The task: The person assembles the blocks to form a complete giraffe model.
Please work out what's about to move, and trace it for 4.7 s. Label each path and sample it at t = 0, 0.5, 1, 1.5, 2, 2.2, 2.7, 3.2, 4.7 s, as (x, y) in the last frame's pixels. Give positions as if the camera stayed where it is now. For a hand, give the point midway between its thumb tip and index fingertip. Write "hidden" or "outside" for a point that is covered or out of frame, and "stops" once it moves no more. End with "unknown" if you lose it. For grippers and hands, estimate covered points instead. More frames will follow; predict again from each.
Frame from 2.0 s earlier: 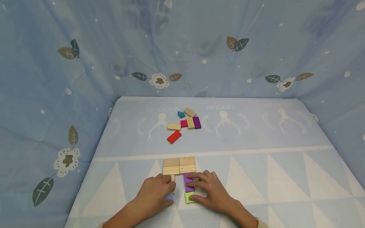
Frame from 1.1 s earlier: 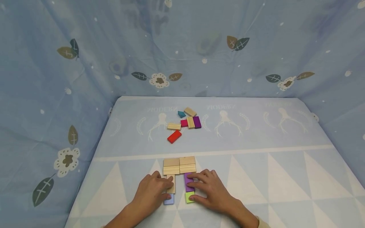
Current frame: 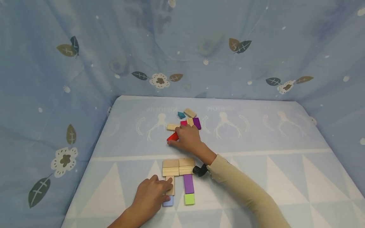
red rectangular block: (173, 137) (182, 136) (198, 147) (199, 155) stops
dark purple block: (197, 124) (197, 124) (197, 124) (197, 124) (197, 124) (197, 124) (197, 124) (198, 124) (199, 142)
right hand: (172, 139) (179, 138) (196, 148) (196, 156) (196, 158) (196, 158) (197, 132) (195, 125) (198, 141)

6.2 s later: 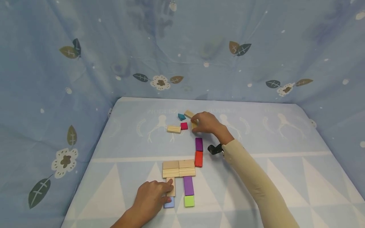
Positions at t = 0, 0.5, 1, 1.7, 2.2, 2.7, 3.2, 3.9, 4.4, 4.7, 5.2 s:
striped wooden block: (194, 126) (197, 130) stops
plain wooden block: (189, 114) (189, 114) (189, 114) (189, 114) (189, 115) (197, 119) (197, 120) stops
small crimson square block: (184, 126) (184, 126) (184, 126) (184, 126) (184, 126) (184, 126) (184, 126) (184, 126) (184, 125) (191, 115) (197, 110)
right hand: (190, 126) (193, 130) (195, 129) (195, 122) (188, 115) (194, 116) (195, 119) (184, 127) (183, 125) (189, 117) (195, 112)

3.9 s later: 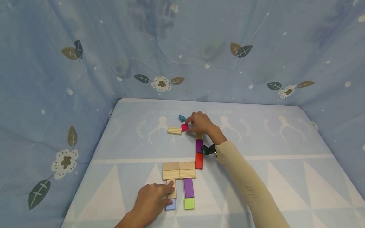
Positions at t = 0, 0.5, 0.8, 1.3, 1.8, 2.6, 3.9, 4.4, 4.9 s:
small crimson square block: (185, 127) (185, 126) (191, 116) (197, 112) (198, 112) (197, 115) (199, 115) (198, 114) hidden
right hand: (184, 128) (184, 127) (190, 118) (196, 113) (197, 113) (197, 114) (195, 115) (195, 115) (179, 117)

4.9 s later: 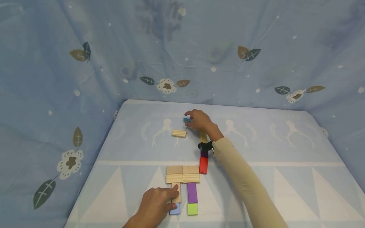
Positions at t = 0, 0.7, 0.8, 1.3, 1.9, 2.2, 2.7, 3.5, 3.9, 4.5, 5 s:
teal triangular block: (187, 120) (177, 121) (177, 121) (180, 120) (183, 120) (184, 122) (194, 113) (212, 116) (209, 118) stops
right hand: (184, 119) (184, 118) (181, 118) (181, 120) (180, 120) (182, 121) (192, 115) (210, 118) (209, 115) stops

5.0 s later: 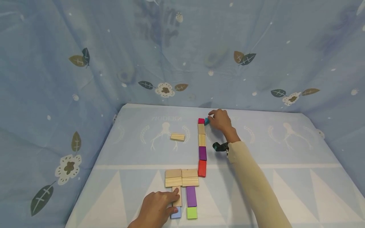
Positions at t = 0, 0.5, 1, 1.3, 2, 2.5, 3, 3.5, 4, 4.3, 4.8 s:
striped wooden block: (177, 137) (177, 137) (177, 137) (177, 137) (177, 137) (177, 137) (177, 137) (179, 137) (174, 141) (166, 157) (156, 171)
left hand: (177, 204) (177, 205) (178, 205) (177, 206) (177, 206) (178, 204) (177, 139) (176, 137) (172, 143) (165, 159) (155, 174)
right hand: (207, 116) (201, 117) (205, 111) (202, 122) (188, 196) stops

